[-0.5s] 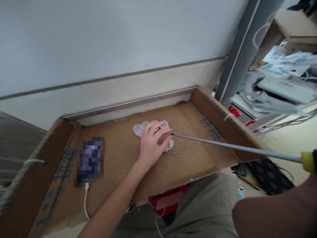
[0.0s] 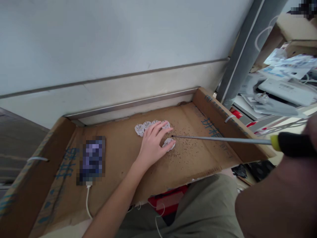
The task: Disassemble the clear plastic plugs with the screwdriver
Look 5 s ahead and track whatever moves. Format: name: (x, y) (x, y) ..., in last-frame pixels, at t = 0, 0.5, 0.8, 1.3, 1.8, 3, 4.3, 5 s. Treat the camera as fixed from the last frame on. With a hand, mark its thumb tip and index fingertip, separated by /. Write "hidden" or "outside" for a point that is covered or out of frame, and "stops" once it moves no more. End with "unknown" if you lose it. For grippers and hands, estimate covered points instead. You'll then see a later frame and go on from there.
black and yellow screwdriver: hidden hidden (221, 120) (226, 120) (222, 122) (216, 119) (220, 122) (205, 108)
left hand: (173, 142)/(172, 131) (173, 150)/(171, 141) (174, 150)/(172, 142) (173, 145)/(171, 143) (169, 144)/(172, 142) (172, 148)/(172, 144) stops

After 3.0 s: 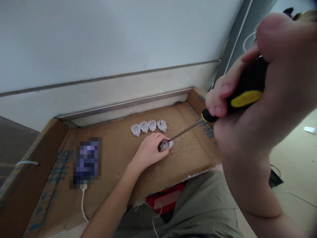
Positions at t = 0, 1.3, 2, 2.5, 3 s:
black and yellow screwdriver: (207, 116) (210, 119) (197, 107) (190, 104) (184, 101)
left hand: (168, 147)/(168, 143) (167, 143)/(167, 142) (168, 146)/(168, 143) (172, 151)/(171, 142) (174, 148)/(172, 137)

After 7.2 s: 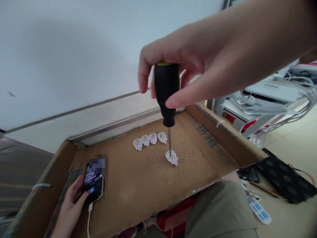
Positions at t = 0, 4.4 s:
right hand: (165, 104)/(150, 92) (163, 101)/(162, 79)

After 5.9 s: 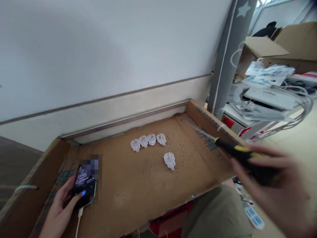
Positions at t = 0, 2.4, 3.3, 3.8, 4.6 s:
clear plastic plug: (170, 161) (170, 161) (170, 161) (170, 160) (167, 136)

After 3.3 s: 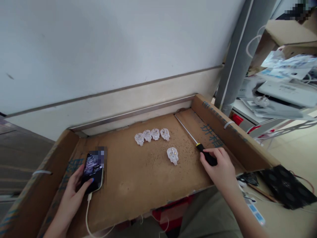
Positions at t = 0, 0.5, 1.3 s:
clear plastic plug: (173, 155) (172, 154) (170, 131)
right hand: (202, 154)/(204, 153) (174, 160)/(171, 150) (170, 133)/(167, 124)

